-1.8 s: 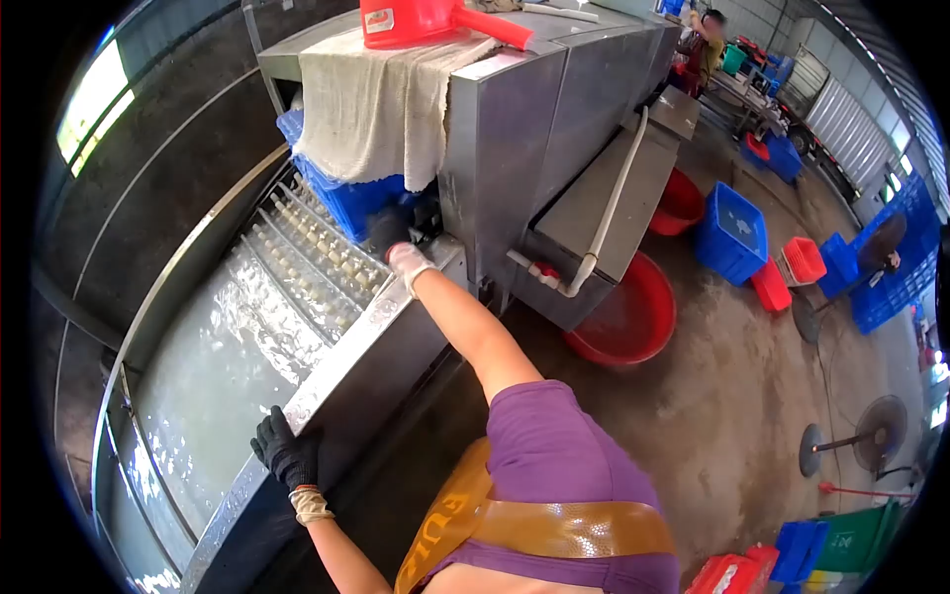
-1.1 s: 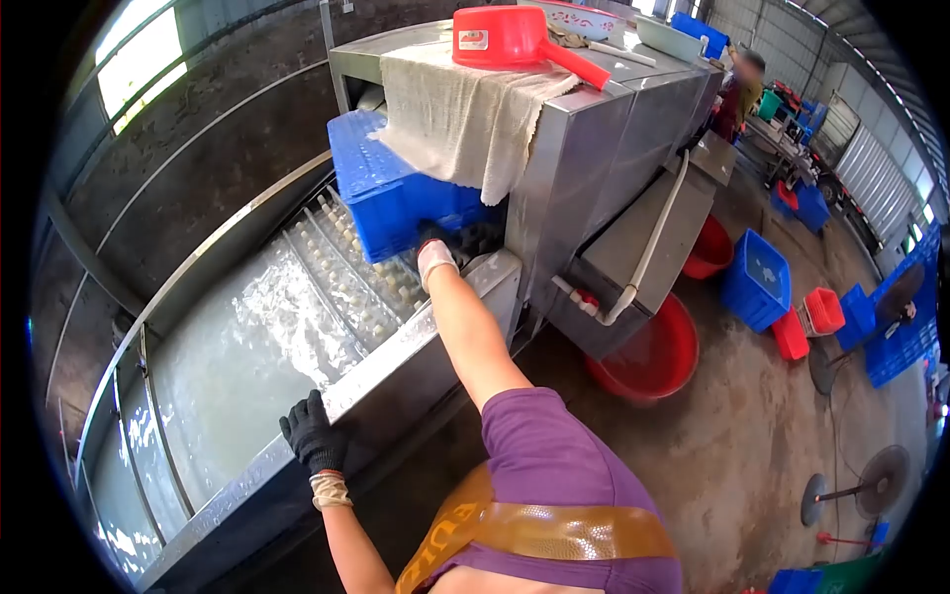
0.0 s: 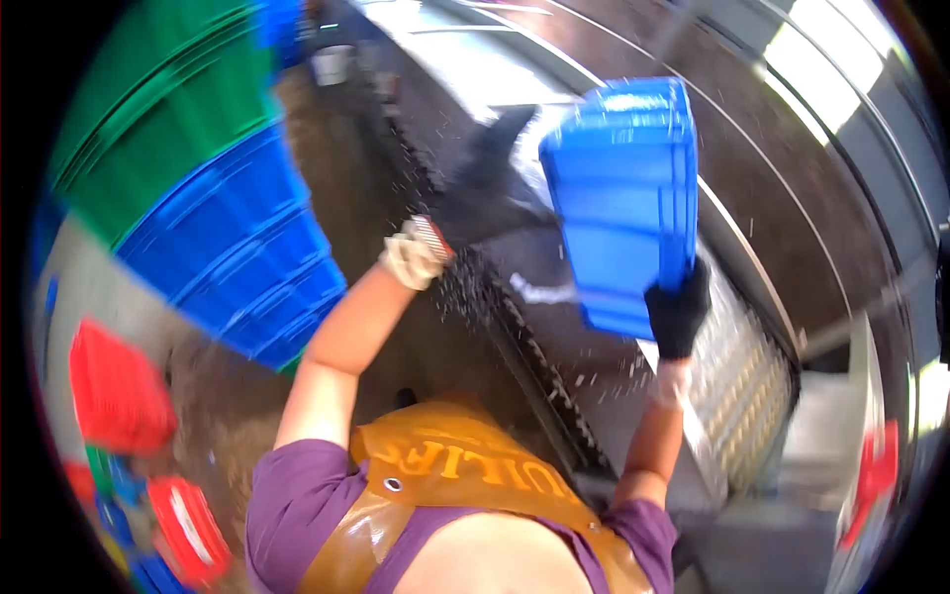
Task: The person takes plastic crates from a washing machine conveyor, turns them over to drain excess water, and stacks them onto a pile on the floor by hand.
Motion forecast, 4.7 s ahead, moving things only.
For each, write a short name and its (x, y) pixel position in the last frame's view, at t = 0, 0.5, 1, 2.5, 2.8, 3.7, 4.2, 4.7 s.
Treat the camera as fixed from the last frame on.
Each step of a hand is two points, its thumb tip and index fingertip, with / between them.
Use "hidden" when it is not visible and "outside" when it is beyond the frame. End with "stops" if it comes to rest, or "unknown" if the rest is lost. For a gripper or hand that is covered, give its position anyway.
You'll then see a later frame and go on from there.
blue plastic crate: (623, 205) (570, 223) outside hidden hidden hidden hidden hidden
tall stack of blue and green crates: (208, 200) (208, 200) (208, 200) (226, 236) (232, 221) (188, 137) stops
left hand: (556, 220)/(538, 130) (517, 299)/(479, 223) outside (135, 246)/(106, 245) (143, 280)/(137, 276) (119, 196)/(109, 195) (127, 182)/(121, 184) (127, 196)/(120, 189)
right hand: (662, 288)/(684, 257) (665, 315)/(677, 304) (675, 143)/(686, 125) (300, 326)/(304, 331) (295, 318)/(299, 316) (229, 227)/(230, 229) (234, 234)/(236, 237) (231, 227)/(236, 234)

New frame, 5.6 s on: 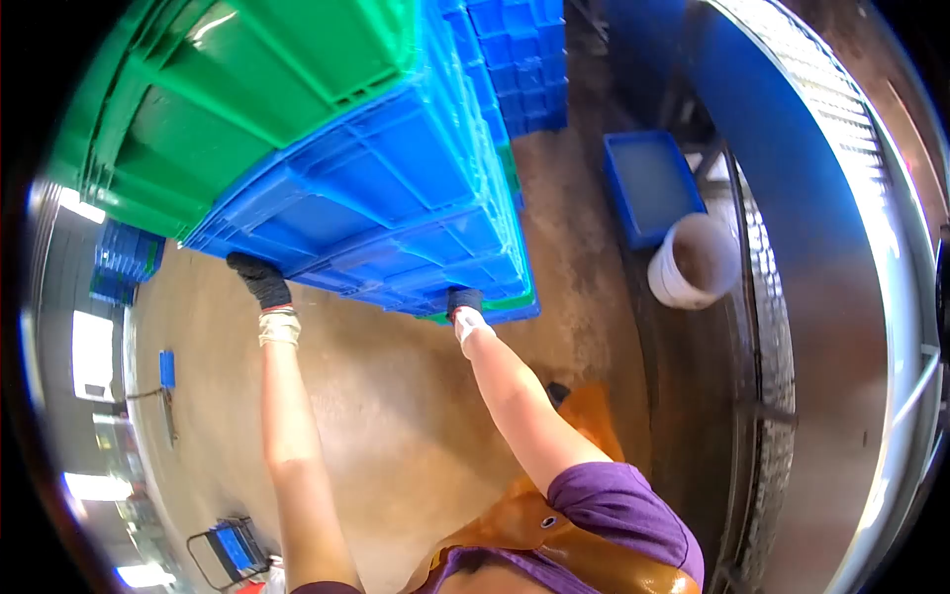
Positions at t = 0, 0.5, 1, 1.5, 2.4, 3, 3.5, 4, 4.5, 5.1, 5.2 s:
tall stack of blue and green crates: (356, 178) (381, 271) hidden hidden hidden hidden hidden outside stops
left hand: (236, 254)/(233, 248) (411, 529)/(388, 507) outside outside unknown
right hand: (445, 285)/(447, 279) (430, 447)/(423, 437) (484, 578)/(477, 572) outside outside unknown

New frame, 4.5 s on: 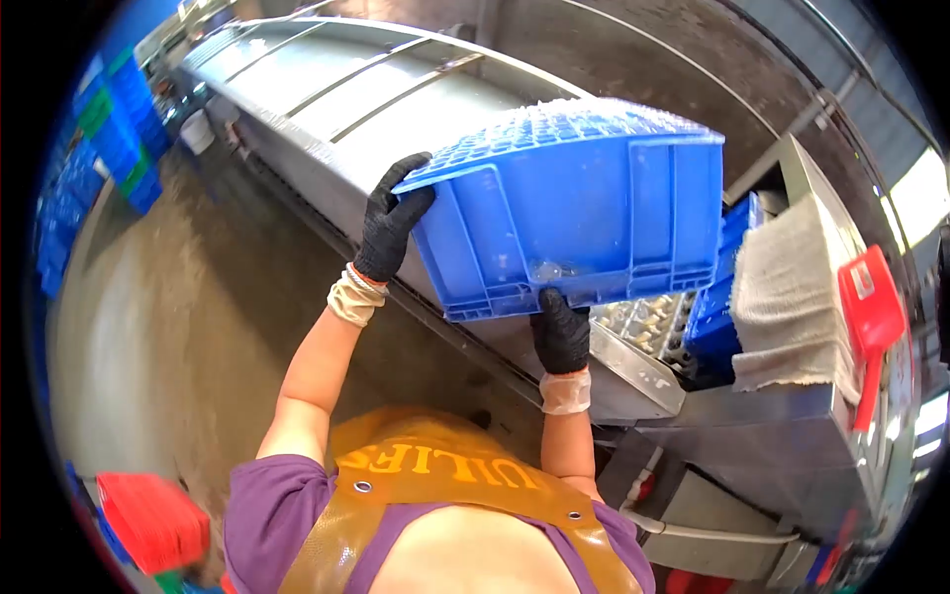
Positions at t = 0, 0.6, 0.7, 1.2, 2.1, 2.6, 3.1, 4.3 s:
blue plastic crate: (564, 208) (238, 232) (231, 255) (264, 369) (280, 353) (300, 358) (294, 342) (273, 390)
blue plastic crate: (723, 290) (723, 290) (723, 290) (723, 290) (723, 290) (735, 282) (711, 298) (196, 330)
left hand: (431, 191)/(431, 162) (273, 320)/(246, 311) (245, 336)/(234, 331) (271, 417)/(274, 418) (315, 365)/(314, 371) (353, 376)/(353, 379) (361, 350)/(364, 352) (272, 365)/(275, 362)
right hand: (537, 310)/(534, 290) (284, 346)/(276, 313) (274, 376)/(258, 349) (453, 260)/(483, 225) (605, 255)/(634, 258) (748, 334)/(738, 328) (684, 299)/(679, 318) (342, 278)/(337, 245)

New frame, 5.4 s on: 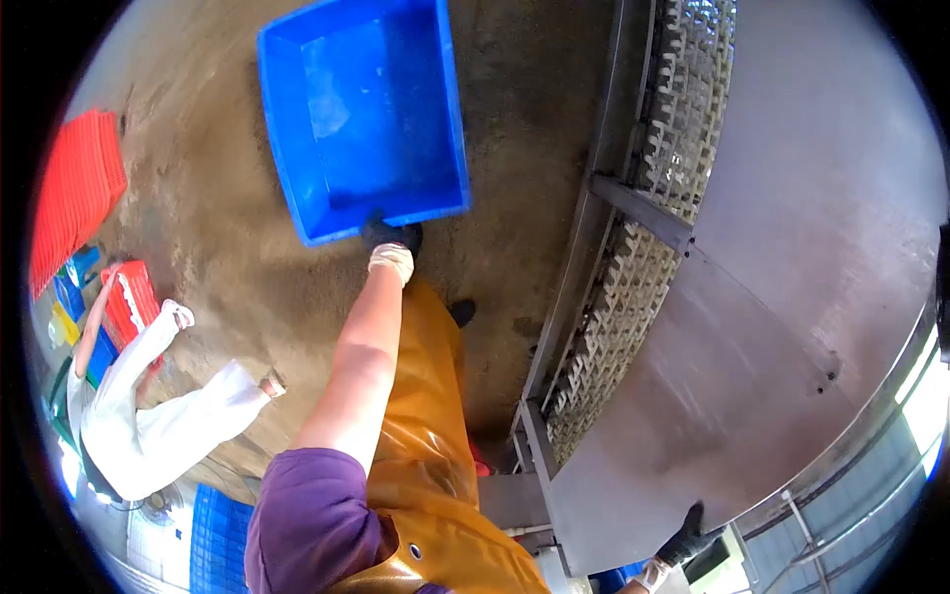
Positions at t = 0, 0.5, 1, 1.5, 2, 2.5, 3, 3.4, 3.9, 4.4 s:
blue plastic crate: (365, 116) (357, 89) (360, 81) (351, 100) stops
blue plastic crate: (616, 576) (616, 576) (616, 576) (616, 576) (616, 576) (718, 565) outside outside hidden (427, 300)
left hand: (380, 204)/(384, 193) (353, 161)/(358, 154) (339, 138)/(347, 131) (374, 157)/(391, 157) (552, 443)/(561, 416) (717, 530)/(759, 517) outside outside/(712, 590) outside (416, 381)/(421, 363)
right hand: (699, 506)/(726, 509) (701, 512)/(736, 513) (715, 508)/(730, 512) (703, 501)/(716, 492) (650, 564)/(652, 557) (643, 581)/(650, 579) outside outside outside (700, 531)/(729, 530)

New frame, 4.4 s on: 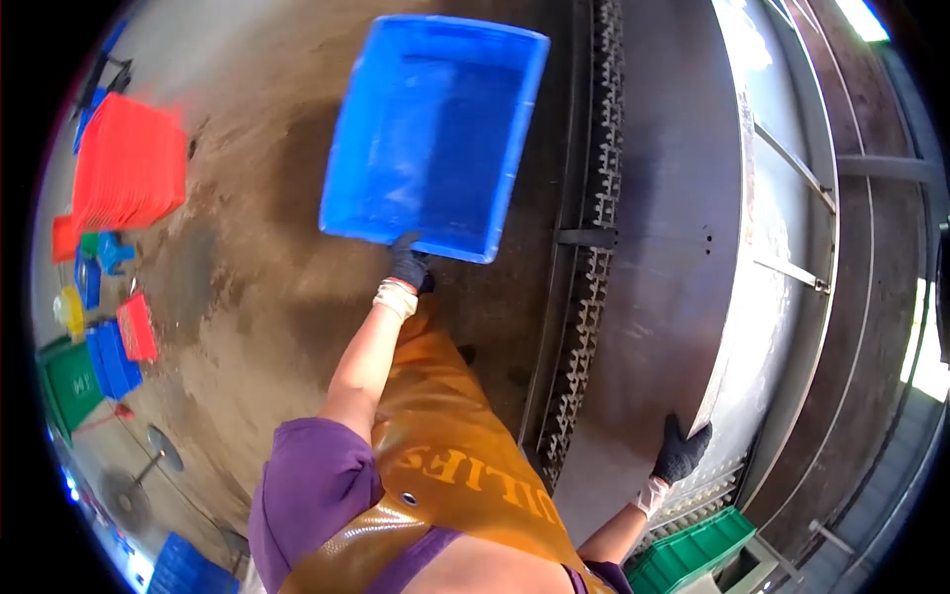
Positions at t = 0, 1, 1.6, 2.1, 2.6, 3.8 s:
blue plastic crate: (435, 137) (394, 124) (468, 294) stops
green plastic crate: (690, 552) (690, 552) (690, 552) (701, 550) (717, 526) (797, 368)
left hand: (415, 232)/(419, 228) (385, 186)/(391, 189) (693, 529)/(734, 508) (715, 545)/(742, 531) (734, 532)/(750, 510) (682, 467)/(697, 455)
right hand: (673, 419)/(711, 424) (674, 421)/(710, 428) (631, 534)/(651, 544) (645, 576)/(643, 577) (704, 556)/(688, 574) (620, 440)/(650, 421)

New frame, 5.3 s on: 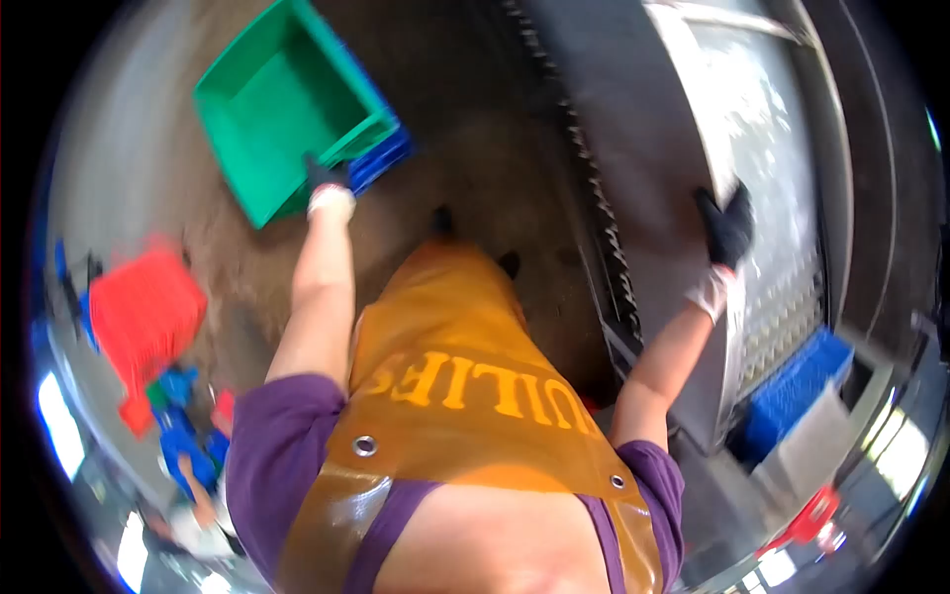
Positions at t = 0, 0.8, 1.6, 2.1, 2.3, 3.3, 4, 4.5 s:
blue plastic crate: (791, 394) (799, 400) (810, 282) (844, 202) (826, 215) (239, 162) (238, 159) (254, 130)
left hand: (338, 164)/(313, 152) (476, 251)/(458, 227) (405, 323)/(405, 321) (499, 258)/(477, 214) (680, 301)/(671, 224) (293, 189)/(302, 195) (284, 167)/(301, 172) (589, 198)/(585, 188)
right hand: (695, 191)/(731, 183) (770, 379)/(778, 387) (786, 273)/(807, 275) (836, 267)/(860, 275) (774, 271)/(813, 259) (717, 238)/(749, 222) (386, 163)/(384, 124) (703, 189)/(725, 185)

